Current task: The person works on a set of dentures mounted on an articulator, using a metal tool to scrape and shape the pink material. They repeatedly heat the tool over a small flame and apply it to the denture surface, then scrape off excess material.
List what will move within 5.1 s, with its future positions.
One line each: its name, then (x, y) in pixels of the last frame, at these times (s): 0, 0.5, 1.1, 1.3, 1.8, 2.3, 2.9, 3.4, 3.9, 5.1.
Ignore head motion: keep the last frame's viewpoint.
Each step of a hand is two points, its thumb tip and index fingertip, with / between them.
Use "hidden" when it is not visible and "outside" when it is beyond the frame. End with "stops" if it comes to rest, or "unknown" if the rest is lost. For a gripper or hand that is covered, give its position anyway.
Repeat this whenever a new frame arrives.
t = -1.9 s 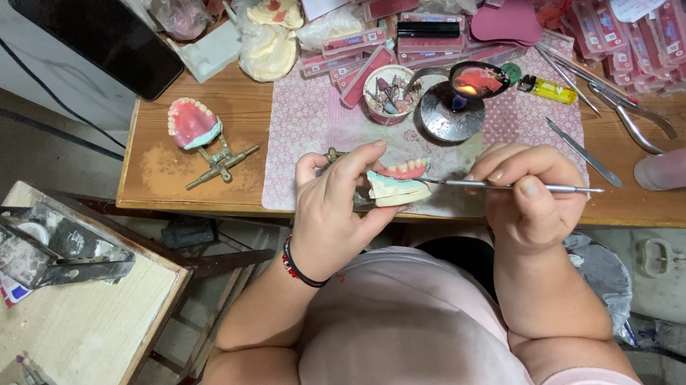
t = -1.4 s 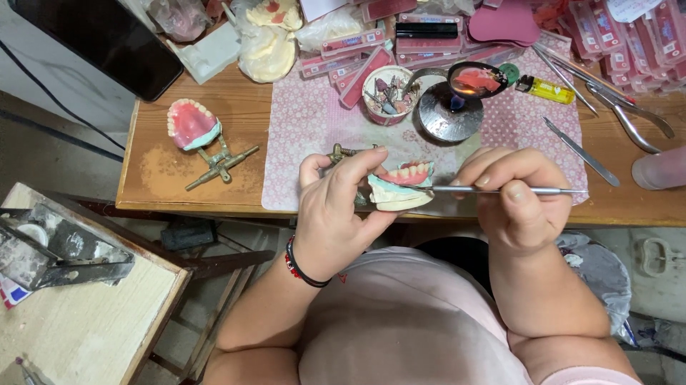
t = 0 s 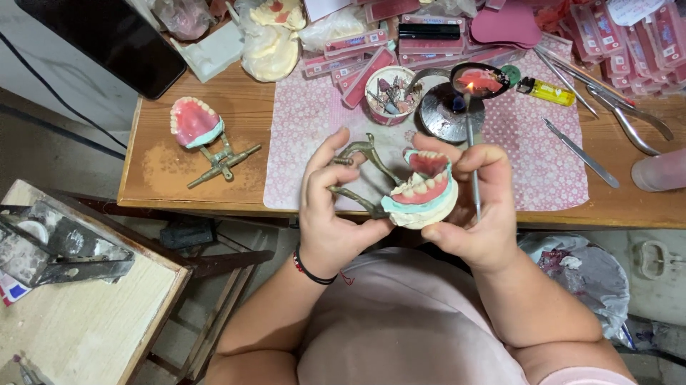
lower denture model on brass articulator: (402, 192) (389, 165) (391, 160) (389, 159) (388, 162) (388, 160) (385, 158) (381, 157) (379, 157) (393, 193)
metal wax spatula: (473, 155) (550, 114) (547, 127) (512, 173) (484, 195) (517, 172) (547, 116) (471, 196) (481, 194) (468, 163)
left hand: (399, 215)/(351, 176) (377, 187)/(348, 168) (383, 177)/(352, 162) (381, 176)/(352, 168) (378, 176)/(349, 171) (381, 180)/(346, 166) (378, 175)/(346, 171) (377, 174)/(354, 176) (373, 176)/(342, 170) (381, 217)/(312, 173)
right hand: (430, 239)/(463, 173) (559, 110)/(547, 99) (549, 124)/(532, 120) (516, 169)/(499, 166) (486, 198)/(477, 190) (521, 167)/(514, 163) (560, 107)/(542, 107) (474, 199)/(460, 191) (485, 196)/(476, 189) (408, 243)/(460, 190)

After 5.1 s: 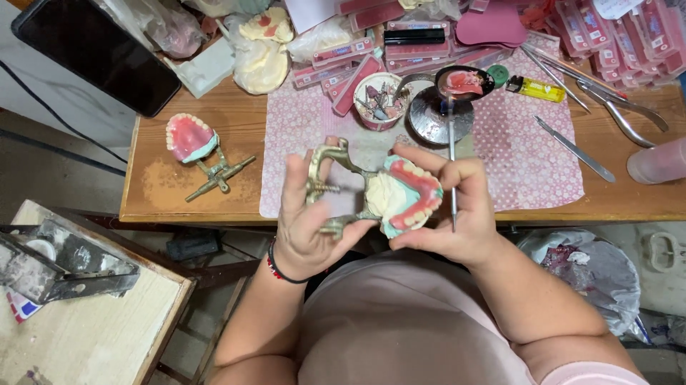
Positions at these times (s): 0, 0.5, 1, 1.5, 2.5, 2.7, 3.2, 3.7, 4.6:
lower denture model on brass articulator: (381, 195) (372, 204) (359, 162) (368, 162) (369, 170) (369, 174) (364, 188) (357, 189) (355, 185)
metal wax spatula: (452, 163) (480, 159) (542, 110) (545, 104) (538, 107) (544, 115) (478, 167) (462, 185) (528, 145)
left hand: (372, 219)/(299, 178) (354, 244)/(345, 172) (346, 183)/(329, 120) (352, 177)/(348, 126) (354, 180)/(355, 132) (358, 184)/(363, 130) (353, 186)/(364, 153) (348, 176)/(361, 150) (314, 175)/(358, 145)
right hand: (397, 243)/(446, 189) (431, 256)/(462, 190) (550, 102)/(537, 99) (556, 95)/(540, 95) (545, 99)/(529, 99) (552, 109)/(535, 110) (486, 165)/(475, 163) (468, 189)/(458, 182) (533, 148)/(520, 140)

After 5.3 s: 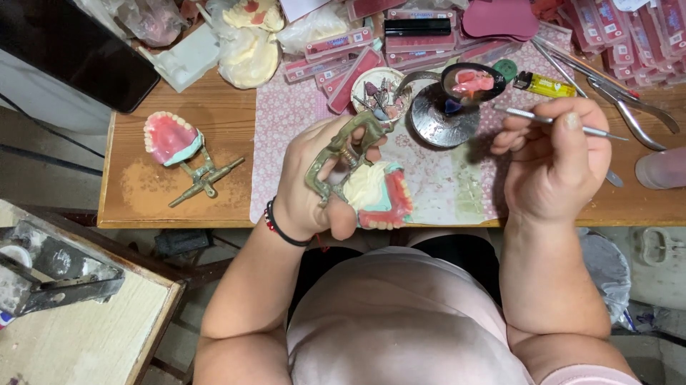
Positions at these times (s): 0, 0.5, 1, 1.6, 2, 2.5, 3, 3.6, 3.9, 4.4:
lower denture model on brass articulator: (364, 184) (361, 188) (358, 187) (355, 186) (350, 185) (346, 189) (341, 191) (347, 170) (359, 169) (366, 196)
metal wax spatula: (555, 122) (475, 176) (470, 194) (469, 218) (466, 227) (457, 235) (443, 233) (549, 115) (551, 117) (500, 157)
left hand: (338, 228)/(376, 152) (331, 185)/(380, 145) (325, 183)/(372, 142) (310, 199)/(370, 146) (276, 192)/(364, 135) (248, 193)/(363, 140) (233, 187)/(364, 136) (261, 169)/(351, 89) (340, 155)/(354, 89) (392, 181)/(397, 93)
right hand: (564, 114)/(542, 113) (483, 175)/(468, 170) (474, 199)/(461, 190) (467, 233)/(448, 214) (469, 251)/(444, 222) (465, 269)/(435, 232) (447, 270)/(424, 234) (558, 115)/(545, 105) (561, 106)/(539, 106) (511, 149)/(494, 150)

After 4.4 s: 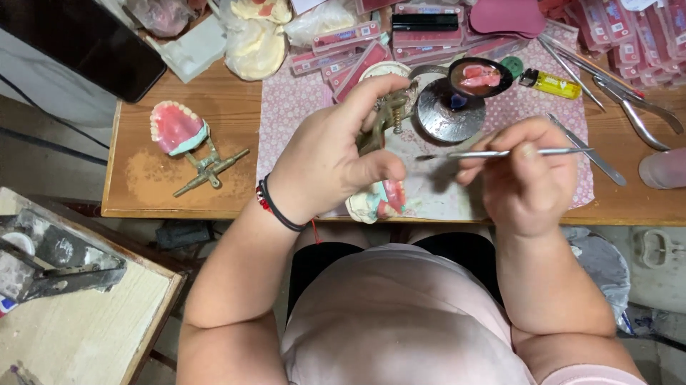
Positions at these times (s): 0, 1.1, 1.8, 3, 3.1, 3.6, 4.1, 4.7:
lower denture model on brass articulator: (373, 188) (389, 163) (377, 151) (371, 164) (371, 165) (369, 165) (373, 145) (368, 155)
metal wax spatula: (506, 153) (454, 220) (569, 110) (455, 174) (452, 183) (447, 192) (560, 110) (466, 164)
left hand: (400, 172)/(406, 87) (432, 193)/(424, 94) (413, 163)/(403, 70) (403, 140)/(422, 78) (404, 142)/(424, 78) (401, 145)/(423, 79) (383, 124)/(396, 55) (392, 138)/(406, 63)
right hand: (517, 145)/(500, 146) (436, 216)/(425, 211) (577, 105)/(563, 107) (452, 171)/(437, 167) (444, 178)/(430, 173) (445, 191)/(432, 184) (575, 97)/(553, 101) (473, 162)/(457, 160)

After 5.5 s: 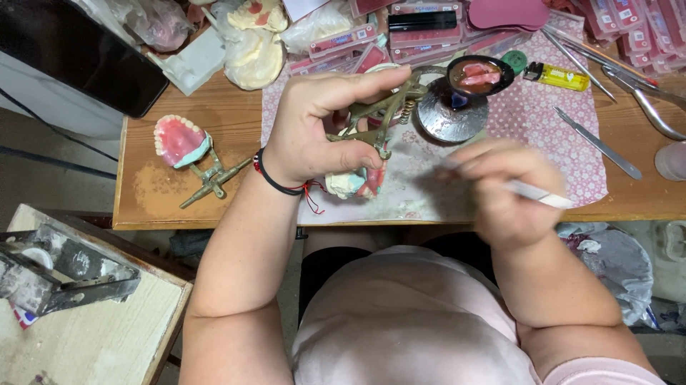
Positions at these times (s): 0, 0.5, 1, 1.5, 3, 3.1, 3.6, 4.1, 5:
lower denture model on brass articulator: (367, 141) (379, 140) (370, 143) (369, 144) (387, 150) (387, 151) (393, 156) (405, 159) (416, 143)
metal wax spatula: (502, 183) (556, 104) (466, 174) (443, 203) (530, 137) (499, 155) (487, 162) (561, 103) (492, 165)
left hand: (380, 163)/(397, 74) (372, 157)/(388, 68) (377, 177)/(395, 79) (382, 187)/(398, 85) (376, 202)/(405, 87) (378, 205)/(409, 94) (386, 208)/(414, 105) (399, 206)/(422, 124) (418, 219)/(454, 151)
right hand: (482, 174)/(471, 169) (573, 91)/(552, 97) (471, 174)/(457, 169) (434, 204)/(423, 193) (533, 127)/(516, 130) (504, 149)/(489, 148) (490, 159)/(475, 154) (576, 87)/(556, 92) (474, 157)/(463, 154)

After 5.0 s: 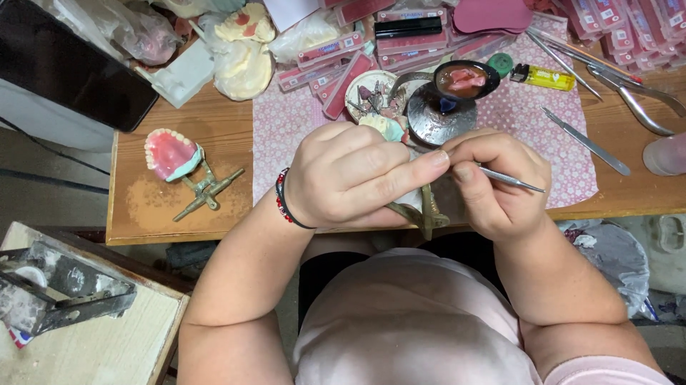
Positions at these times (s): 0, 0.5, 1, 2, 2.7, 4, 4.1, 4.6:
metal wax spatula: (480, 170) (554, 105) (532, 114) (517, 146) (553, 103) (558, 95) (554, 98) (531, 114)
left hand: (407, 227)/(441, 159) (399, 207)/(409, 162) (399, 209)/(399, 162) (397, 202)/(413, 166) (395, 201)/(402, 161) (394, 200)/(402, 160) (394, 198)/(401, 158) (396, 197)/(408, 159)
right hand: (462, 162)/(452, 160) (566, 91)/(548, 94) (541, 104)/(525, 105) (507, 137)/(500, 132) (558, 91)/(545, 94) (571, 85)/(553, 88) (567, 85)/(550, 89) (539, 103)/(522, 105)

